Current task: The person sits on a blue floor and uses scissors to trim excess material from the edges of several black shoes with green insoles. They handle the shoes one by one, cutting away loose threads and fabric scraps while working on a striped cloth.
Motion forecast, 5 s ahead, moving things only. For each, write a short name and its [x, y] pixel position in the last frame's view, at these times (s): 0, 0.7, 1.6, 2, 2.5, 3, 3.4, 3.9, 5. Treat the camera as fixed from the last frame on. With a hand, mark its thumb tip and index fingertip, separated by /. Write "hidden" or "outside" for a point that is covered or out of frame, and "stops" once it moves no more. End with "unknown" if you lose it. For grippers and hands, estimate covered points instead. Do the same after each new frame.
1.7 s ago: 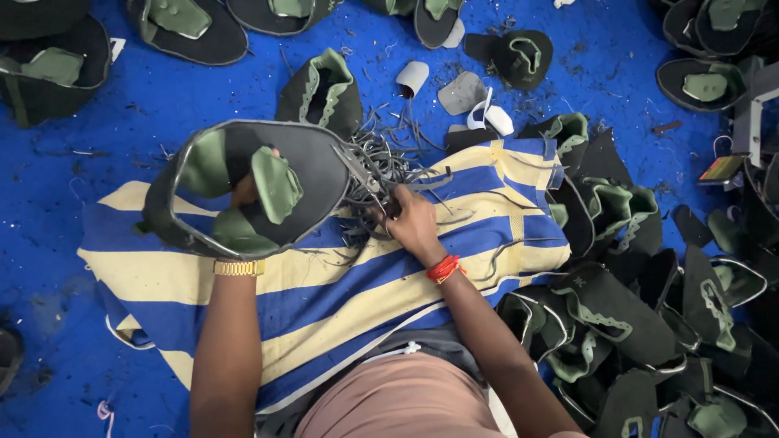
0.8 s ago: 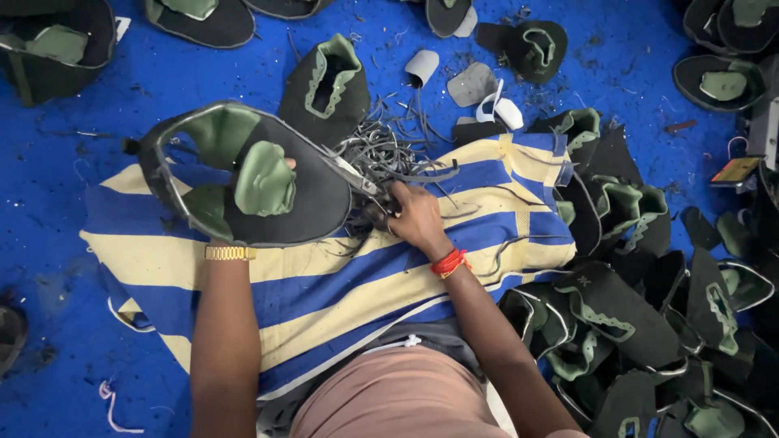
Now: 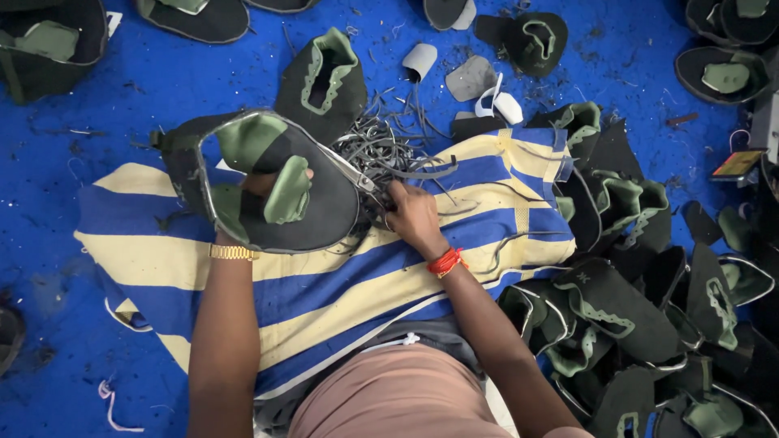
metal scissors: [366, 185] [366, 187] [372, 185] [371, 183] [373, 181] [405, 159] [473, 153] outside [434, 163]
black shoe upper with green lining: [262, 183] [284, 194] [298, 198] [302, 206] [303, 211] [340, 224] [400, 201] hidden hidden
black shoe upper with green lining: [321, 88] [321, 88] [321, 88] [321, 88] [321, 88] [321, 88] [321, 88] [321, 88] [340, 139]
left hand: [228, 187]/[275, 181] [241, 190]/[291, 189] [271, 166]/[324, 176] [277, 178]/[330, 191] [278, 189]/[326, 191] [335, 223]/[343, 217] [343, 183]/[345, 180] [326, 142]/[322, 133] [299, 99]/[305, 102]
right hand: [379, 207]/[394, 197] [370, 209]/[387, 195] [384, 211]/[388, 196] [375, 206]/[390, 192] [371, 207]/[389, 204] [392, 197]/[388, 206] [471, 185]/[462, 174] [761, 311]/[763, 284] [404, 187]/[414, 175]

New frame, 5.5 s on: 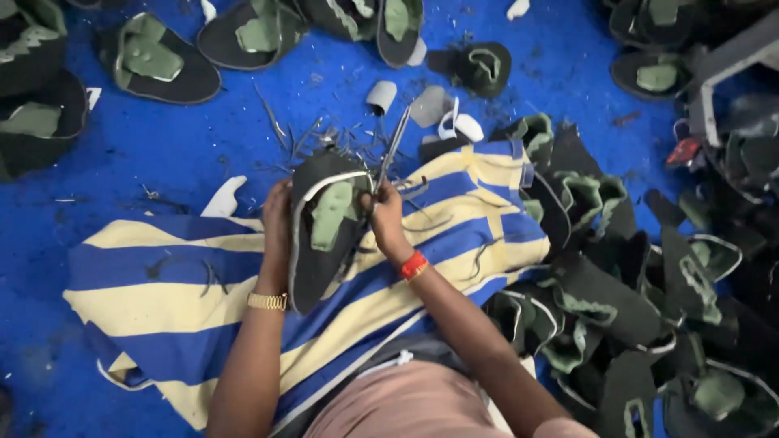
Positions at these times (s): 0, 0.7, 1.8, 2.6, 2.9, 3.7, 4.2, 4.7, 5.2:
metal scissors: [386, 165] [359, 174] [318, 206] [320, 217] [327, 216] [326, 204] stops
black shoe upper with green lining: [326, 225] [246, 249] [259, 227] [261, 231] [276, 234] [268, 218] [266, 230] [255, 232] [262, 232]
left hand: [285, 190]/[298, 185] [201, 196]/[231, 173] [196, 200]/[215, 181] [217, 183]/[230, 165] [217, 204]/[228, 186] [208, 228]/[225, 208] [204, 212]/[223, 190] [195, 207]/[214, 186] [195, 206]/[216, 184]
right hand: [362, 197]/[363, 186] [352, 209]/[353, 213] [337, 230]/[349, 215] [346, 244]/[354, 227] [353, 245]/[357, 227] [350, 232]/[354, 208] [342, 231]/[353, 213] [346, 231]/[352, 215] [348, 233]/[351, 213]

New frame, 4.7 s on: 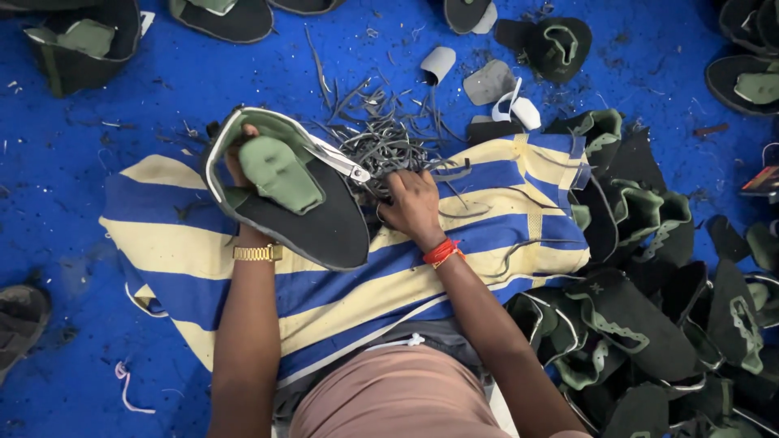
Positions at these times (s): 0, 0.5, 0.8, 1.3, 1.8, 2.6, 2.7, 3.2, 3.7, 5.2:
metal scissors: [359, 174] [360, 174] [358, 172] [356, 180] [372, 161] [373, 164] [373, 165] [374, 163] [374, 163] [365, 184]
black shoe upper with green lining: [287, 186] [294, 187] [292, 187] [309, 201] [316, 182] [319, 198] [318, 200] [318, 200] [316, 203] [285, 203]
left hand: [231, 150]/[252, 132] [230, 149]/[254, 129] [235, 147]/[256, 128] [271, 121]/[298, 110] [274, 133]/[303, 129] [295, 155]/[308, 135] [292, 154]/[310, 136] [299, 164]/[306, 139] [293, 159]/[314, 140] [310, 180]/[282, 128]
right hand: [379, 201]/[388, 185] [381, 203]/[388, 184] [378, 203]/[388, 186] [377, 213]/[382, 189] [385, 191]/[394, 175] [379, 189]/[397, 172] [382, 191]/[398, 174] [391, 192]/[399, 178] [380, 187]/[399, 172] [371, 200]/[387, 190]

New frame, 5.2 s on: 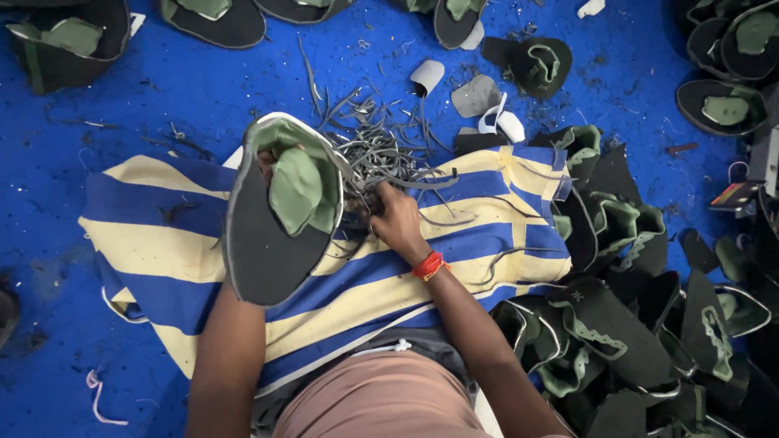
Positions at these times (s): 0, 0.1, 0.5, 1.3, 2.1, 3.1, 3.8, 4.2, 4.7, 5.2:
metal scissors: [355, 192] [354, 192] [358, 186] [367, 179] [370, 169] [372, 178] [361, 183] [368, 173] [364, 178] [361, 178]
black shoe upper with green lining: [282, 207] [272, 197] [284, 202] [286, 197] [304, 187] [322, 187] [286, 188] [305, 180] [289, 170] [267, 144]
left hand: [308, 185]/[281, 134] [319, 191]/[281, 133] [330, 200]/[287, 136] [297, 181]/[282, 144] [259, 193]/[269, 169] [306, 180]/[318, 156] [294, 191]/[289, 157] [306, 197]/[296, 158] [321, 171]/[311, 132] [288, 197]/[283, 162]
right hand: [361, 208]/[377, 198] [364, 207]/[375, 196] [354, 212]/[379, 199] [373, 204]/[393, 191] [387, 202]/[397, 184] [381, 210]/[396, 196] [370, 212]/[384, 201] [367, 205]/[387, 189] [375, 207]/[388, 194] [369, 204]/[385, 201]

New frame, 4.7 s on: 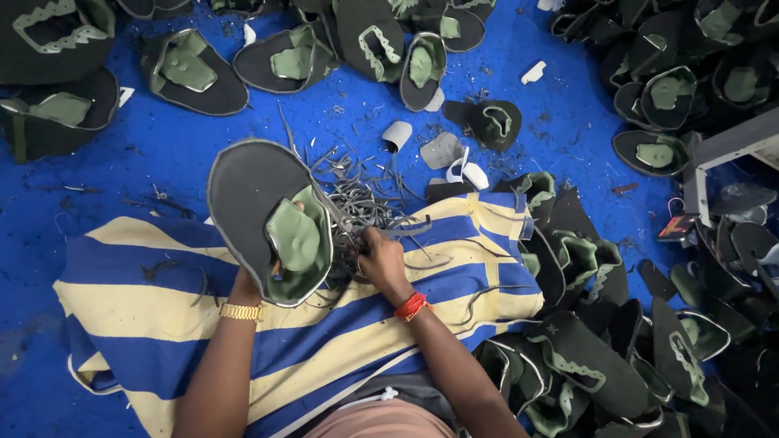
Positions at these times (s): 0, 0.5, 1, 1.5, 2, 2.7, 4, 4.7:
black shoe upper with green lining: [271, 221] [251, 199] [252, 205] [270, 212] [276, 222] [266, 220] [227, 201] [263, 202]
left hand: [302, 221]/[292, 186] [271, 247]/[265, 215] [281, 236]/[278, 206] [278, 223]/[281, 196] [289, 231]/[286, 200] [273, 256]/[275, 227] [249, 224]/[275, 208] [258, 231]/[289, 214]
right hand: [353, 252]/[365, 239] [348, 249]/[363, 246] [344, 248]/[361, 243] [344, 249]/[367, 235] [354, 255]/[364, 244] [344, 251]/[365, 238] [337, 261]/[362, 235] [344, 257]/[366, 244]

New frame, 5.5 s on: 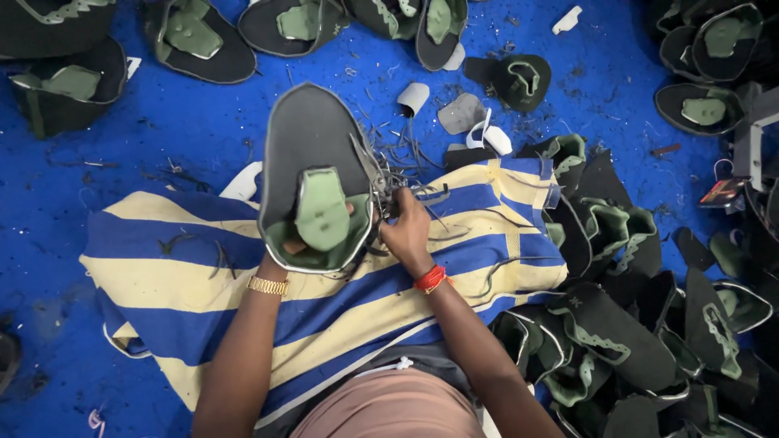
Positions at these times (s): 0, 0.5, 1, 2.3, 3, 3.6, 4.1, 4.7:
metal scissors: [380, 184] [386, 179] [394, 182] [410, 171] [374, 186] [361, 198] [370, 189] [354, 196]
black shoe upper with green lining: [316, 180] [320, 191] [313, 205] [335, 200] [249, 190] [245, 196] [244, 198] [250, 199]
left hand: [289, 195]/[329, 184] [287, 202]/[334, 199] [265, 226]/[282, 221] unknown
right hand: [372, 209]/[393, 201] [381, 201]/[402, 200] [386, 202]/[411, 203] [395, 193]/[385, 194] [364, 217]/[392, 210] [363, 220]/[384, 218] [365, 216]/[391, 215] [374, 217]/[385, 205]

